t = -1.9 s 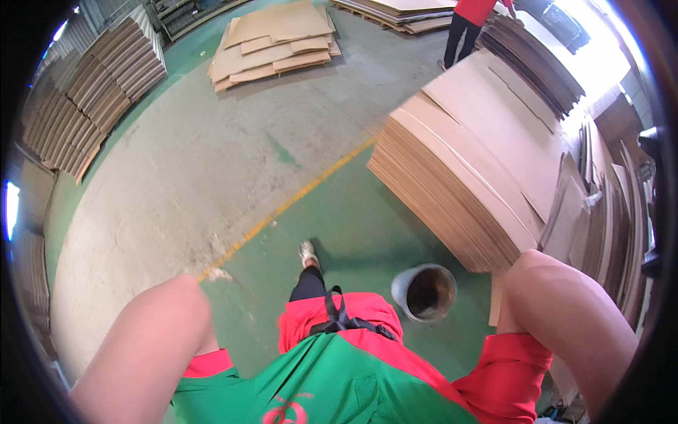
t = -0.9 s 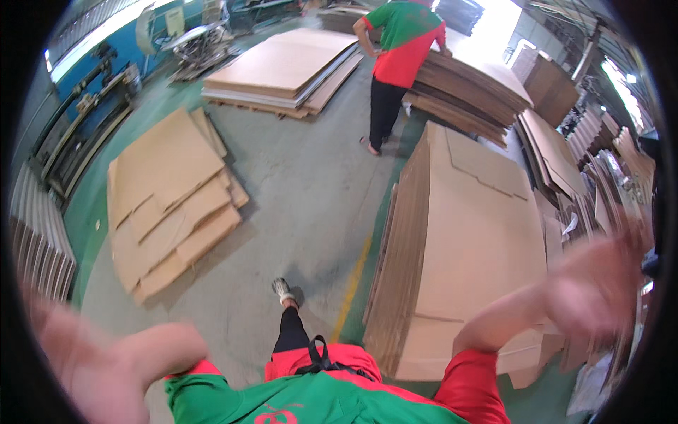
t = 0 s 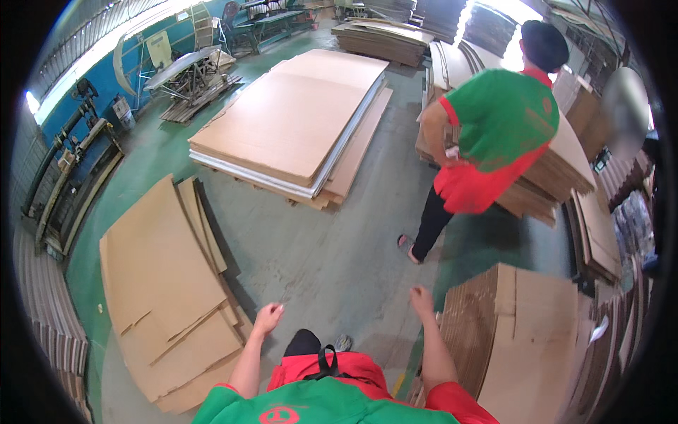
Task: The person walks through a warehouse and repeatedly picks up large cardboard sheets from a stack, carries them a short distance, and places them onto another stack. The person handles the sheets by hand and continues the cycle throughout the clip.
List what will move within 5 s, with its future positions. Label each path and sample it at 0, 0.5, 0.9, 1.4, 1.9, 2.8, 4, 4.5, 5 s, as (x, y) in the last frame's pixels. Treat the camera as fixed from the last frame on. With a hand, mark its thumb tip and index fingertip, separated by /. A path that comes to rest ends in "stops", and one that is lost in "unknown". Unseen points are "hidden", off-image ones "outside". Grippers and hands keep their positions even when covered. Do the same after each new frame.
left hand: (280, 307)/(280, 309) (272, 241)/(271, 248) (315, 108)/(318, 111) (339, 159)/(334, 163) (389, 20)/(393, 19) unknown
right hand: (411, 290)/(414, 289) (366, 217)/(368, 220) (373, 174)/(373, 178) (405, 116)/(404, 119) (421, 68)/(421, 69) (423, 48)/(423, 49) (424, 57)/(423, 60) (431, 46)/(431, 48) (430, 50)/(430, 52)

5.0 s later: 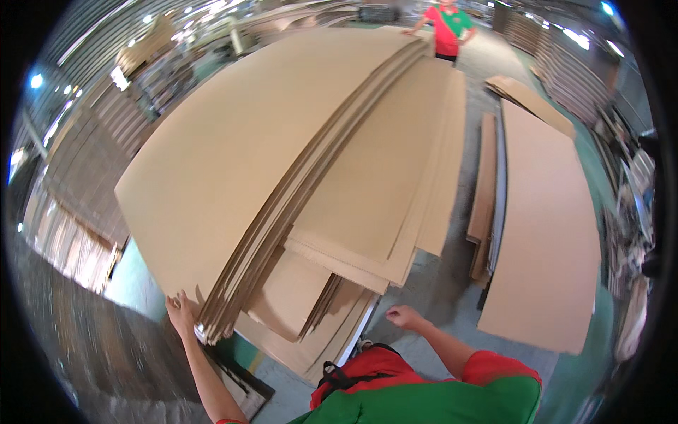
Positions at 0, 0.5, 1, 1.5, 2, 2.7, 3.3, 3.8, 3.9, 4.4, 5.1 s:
left hand: (181, 293)/(169, 296) (195, 283)/(178, 283) stops
right hand: (388, 317)/(388, 316) (403, 399)/(400, 397) (409, 383)/(407, 381) (396, 385)/(397, 386) (397, 389)/(397, 392) stops

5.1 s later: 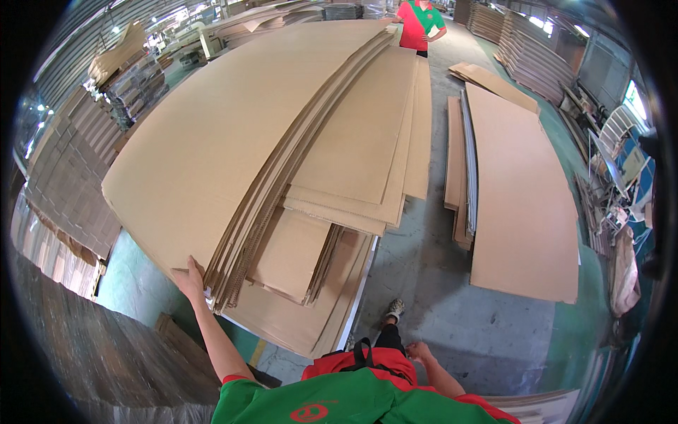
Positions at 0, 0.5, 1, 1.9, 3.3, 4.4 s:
large brown cardboard sheet: (244, 108) (237, 116) (229, 130) (274, 106) (463, 104) (557, 202)
left hand: (187, 257)/(185, 264) (175, 245)/(167, 253) (175, 238)/(165, 251) (226, 196)/(232, 198) (484, 173)/(478, 172) (571, 260)/(575, 252)
right hand: (406, 352)/(405, 351) (417, 347)/(413, 349) (421, 349)/(415, 350) (440, 308)/(438, 312) (504, 245)/(496, 242) (507, 268)/(505, 267)

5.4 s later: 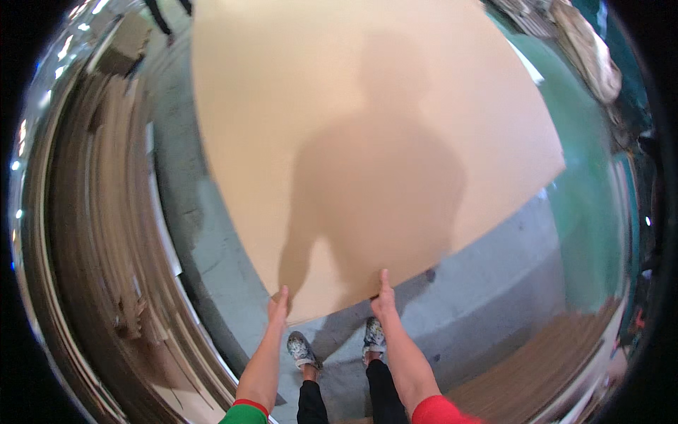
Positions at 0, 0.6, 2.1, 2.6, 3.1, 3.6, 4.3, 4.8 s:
large brown cardboard sheet: (355, 111) (352, 99) (309, 18) stops
bundle of large brown cardboard sheets: (106, 420) (106, 420) (106, 420) (106, 420) (74, 379) (76, 374) (73, 368) (70, 364)
left hand: (288, 288)/(286, 289) (301, 288)/(302, 289) outside unknown
right hand: (385, 271)/(376, 271) (404, 272)/(391, 266) outside/(254, 417) (272, 423)/(276, 417) outside outside/(264, 422) outside outside

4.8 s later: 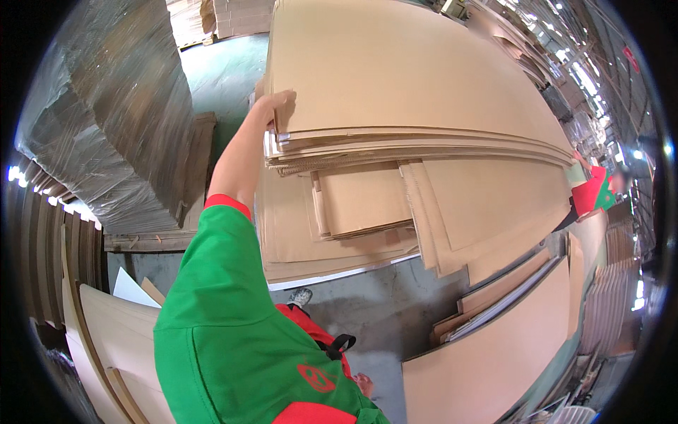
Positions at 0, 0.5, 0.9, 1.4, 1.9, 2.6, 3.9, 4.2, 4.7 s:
bundle of large brown cardboard sheets: (418, 74) (452, 83) (456, 152) (465, 158) (496, 233) (515, 250) (483, 371) (455, 363) (459, 374)
left hand: (289, 94)/(288, 105) (305, 84)/(304, 88) (395, 318)/(394, 310) (319, 180)/(328, 179) (369, 280)/(380, 277) (488, 271)/(482, 238) (461, 351)/(458, 335) (423, 352)/(419, 341) (416, 359)/(414, 349)
right hand: (358, 374)/(359, 371) (418, 367)/(415, 368) (442, 327)/(434, 319) (395, 316)/(396, 309) (439, 414)/(441, 405) (422, 401)/(404, 401) (417, 350)/(418, 340) (380, 370)/(377, 360) (383, 397)/(377, 391)

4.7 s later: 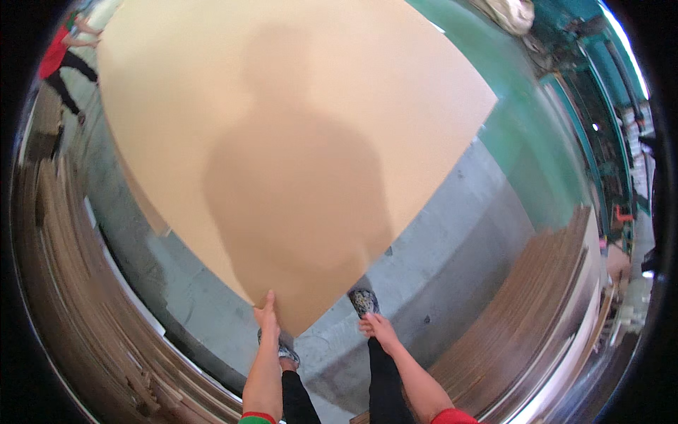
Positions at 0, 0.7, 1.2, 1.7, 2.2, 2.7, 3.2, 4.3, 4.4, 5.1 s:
bundle of large brown cardboard sheets: (275, 111) (183, 61) stops
left hand: (271, 292)/(259, 290) (306, 371)/(301, 370) outside unknown
right hand: (369, 313)/(363, 318) (428, 339)/(428, 342) (351, 303)/(357, 305) outside outside outside outside unknown

